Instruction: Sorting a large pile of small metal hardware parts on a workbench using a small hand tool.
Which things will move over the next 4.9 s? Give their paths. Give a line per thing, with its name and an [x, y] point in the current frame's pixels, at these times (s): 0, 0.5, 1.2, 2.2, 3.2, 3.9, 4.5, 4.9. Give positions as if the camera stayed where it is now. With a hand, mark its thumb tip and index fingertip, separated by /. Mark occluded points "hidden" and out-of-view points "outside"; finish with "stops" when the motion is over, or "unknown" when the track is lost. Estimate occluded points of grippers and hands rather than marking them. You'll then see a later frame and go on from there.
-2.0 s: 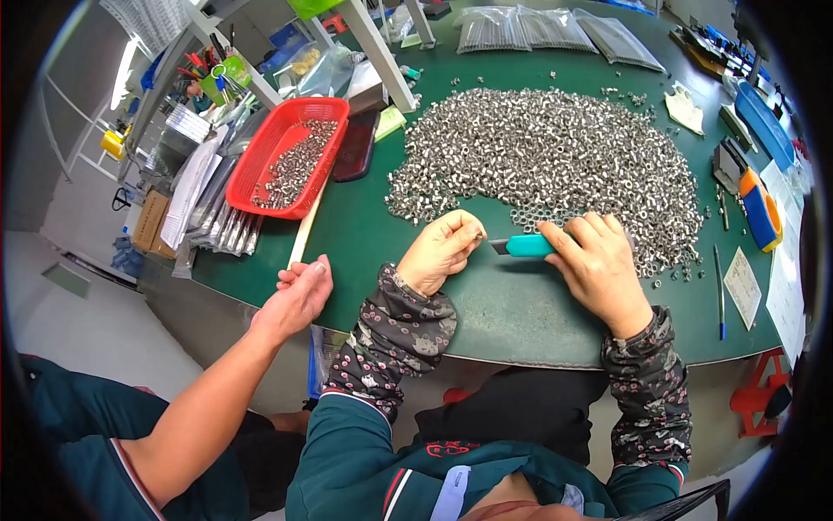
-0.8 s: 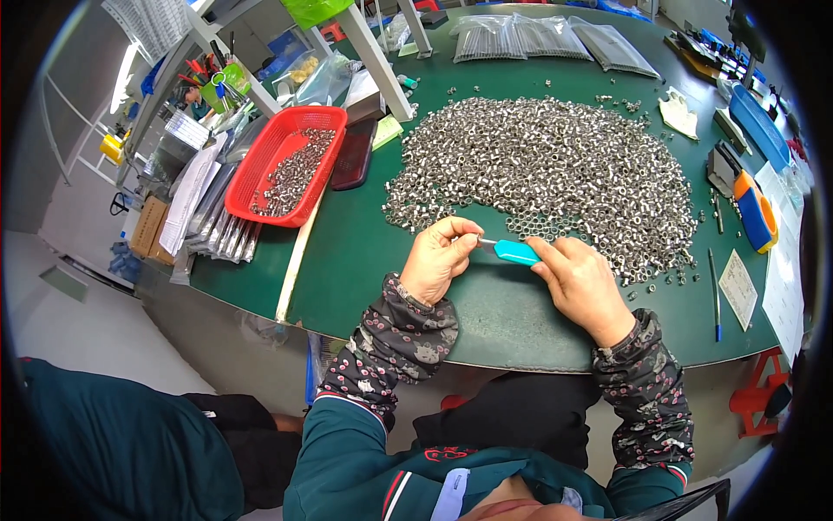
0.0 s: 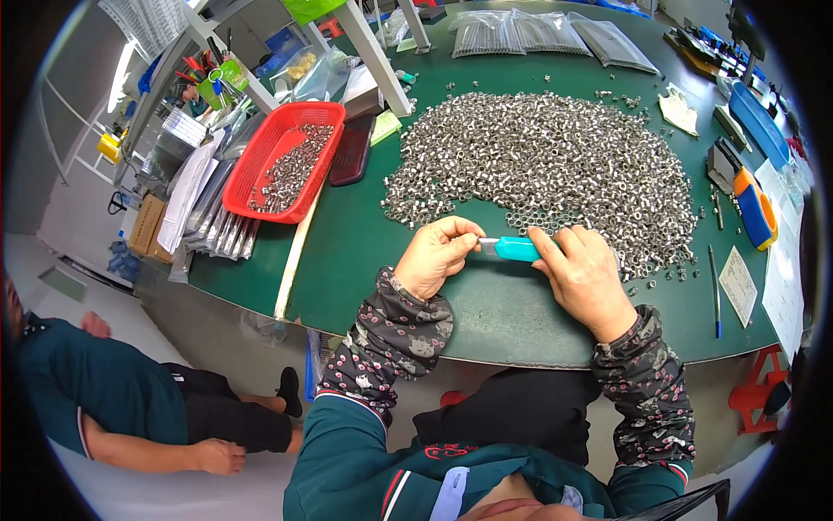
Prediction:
left hand: [471, 236]/[477, 235] [468, 233]/[476, 234] [462, 226]/[472, 226] [462, 221]/[475, 222] [467, 224]/[471, 227] [473, 231]/[476, 230] [467, 224]/[471, 226] [469, 227]/[472, 218]

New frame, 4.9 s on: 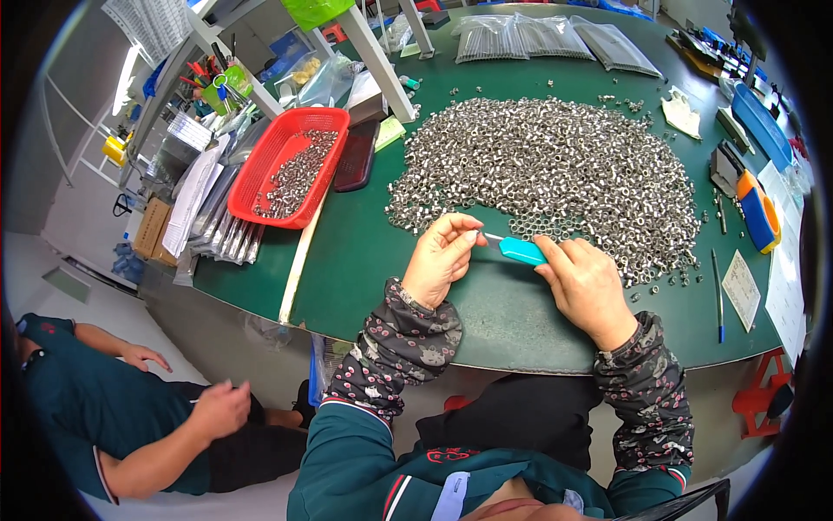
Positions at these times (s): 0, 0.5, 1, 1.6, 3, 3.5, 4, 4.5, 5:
teal utility knife: [532, 255] [532, 256] [546, 235] [555, 226] [533, 254] [530, 258] [528, 255] [530, 254] [532, 249]
left hand: [473, 234]/[476, 224] [479, 243]/[478, 230] [473, 239]/[475, 230] [509, 237]/[504, 228] [474, 231]/[482, 228] [476, 234]/[482, 232] [475, 233]/[483, 235] [476, 232]/[484, 238] [473, 227]/[483, 243]
right hand: [541, 273]/[543, 243] [541, 272]/[545, 250] [555, 256]/[560, 228] [565, 245]/[569, 214] [543, 270]/[545, 246] [541, 273]/[542, 250] [539, 272]/[541, 246] [542, 272]/[540, 241] [543, 269]/[544, 238]

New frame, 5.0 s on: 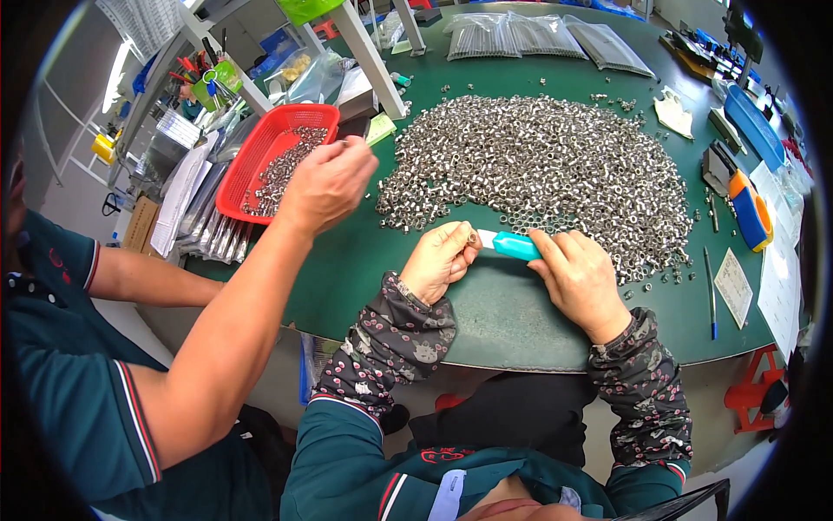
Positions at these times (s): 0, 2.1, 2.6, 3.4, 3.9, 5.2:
teal utility knife: [525, 247] [592, 186] [550, 229] [437, 271] [539, 245] hidden
small metal ring fitting: [471, 240] [490, 247] [496, 240] [486, 237] [480, 236] [476, 234]
left hand: [464, 225]/[474, 241] [486, 249]/[490, 248] [493, 246]/[502, 243] [489, 249]/[498, 246] [474, 236]/[476, 229] [469, 234]/[476, 228]
right hand: [535, 268]/[537, 236] [609, 202]/[599, 175] [571, 251]/[559, 212] [486, 282]/[440, 243] [554, 268]/[545, 229] unknown

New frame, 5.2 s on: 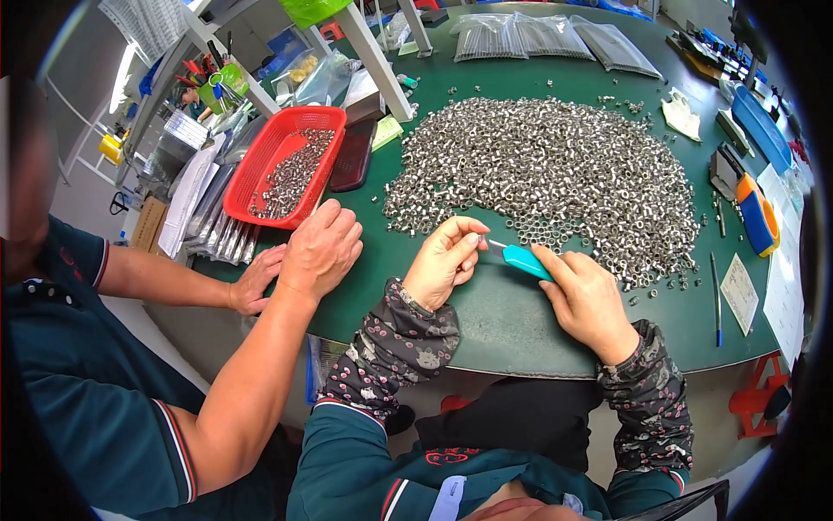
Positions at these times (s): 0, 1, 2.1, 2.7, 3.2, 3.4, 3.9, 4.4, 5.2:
teal utility knife: hidden [533, 267] [532, 267] [530, 269] [531, 262] [539, 257] [538, 257] [531, 262] [554, 236]
left hand: [475, 238]/[483, 232] [480, 245]/[482, 235] [485, 251]/[486, 239] [485, 253]/[485, 241] [481, 247]/[483, 239] [478, 243]/[480, 235] stops

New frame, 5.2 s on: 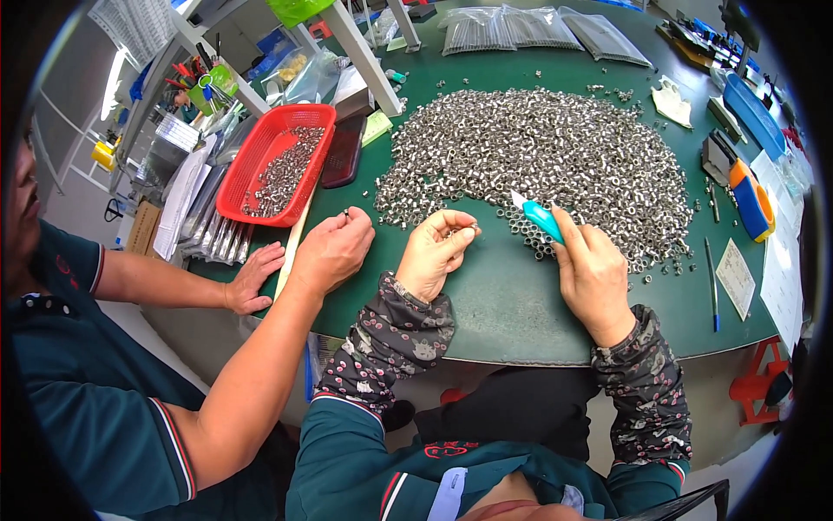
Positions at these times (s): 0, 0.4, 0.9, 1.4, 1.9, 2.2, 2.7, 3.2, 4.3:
teal utility knife: [547, 224] [560, 216] [557, 219] [529, 246] [523, 250] stops
small metal ring fitting: [475, 229] [494, 211] hidden hidden hidden hidden hidden hidden hidden
left hand: [469, 232]/[471, 223] [490, 216]/[490, 216] [495, 217]/[488, 207] [458, 225]/[462, 221] [460, 224]/[471, 220] [462, 226]/[473, 223] [468, 229]/[476, 226] [465, 227]/[475, 227] [466, 225]/[473, 234]
right hand: [560, 248]/[560, 211] [572, 239]/[574, 203] [569, 243]/[571, 206] [545, 267]/[537, 233] [539, 270]/[531, 237] [538, 270]/[530, 236] [535, 274]/[527, 240] [538, 270]/[523, 234] [542, 262]/[526, 230]

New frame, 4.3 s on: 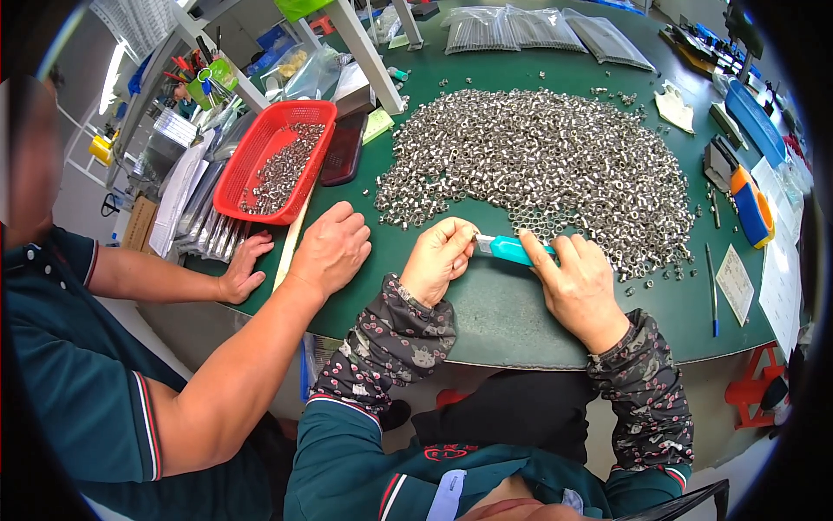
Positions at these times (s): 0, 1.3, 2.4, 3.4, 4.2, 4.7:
teal utility knife: [523, 253] [523, 261] [537, 244] [530, 209] [536, 210] [522, 246]
small metal ring fitting: [474, 240] [473, 243] [481, 253] [485, 257] [487, 250] [466, 222]
left hand: [468, 226]/[474, 235] [467, 227]/[469, 248] [479, 243]/[472, 260] [487, 246]/[477, 268] [485, 243]/[483, 258] [457, 220]/[463, 219]
right hand: [543, 265]/[529, 233] [538, 281]/[527, 246] [564, 251]/[530, 226] [545, 226]/[497, 217] [546, 234]/[517, 217] [530, 267]/[522, 228]

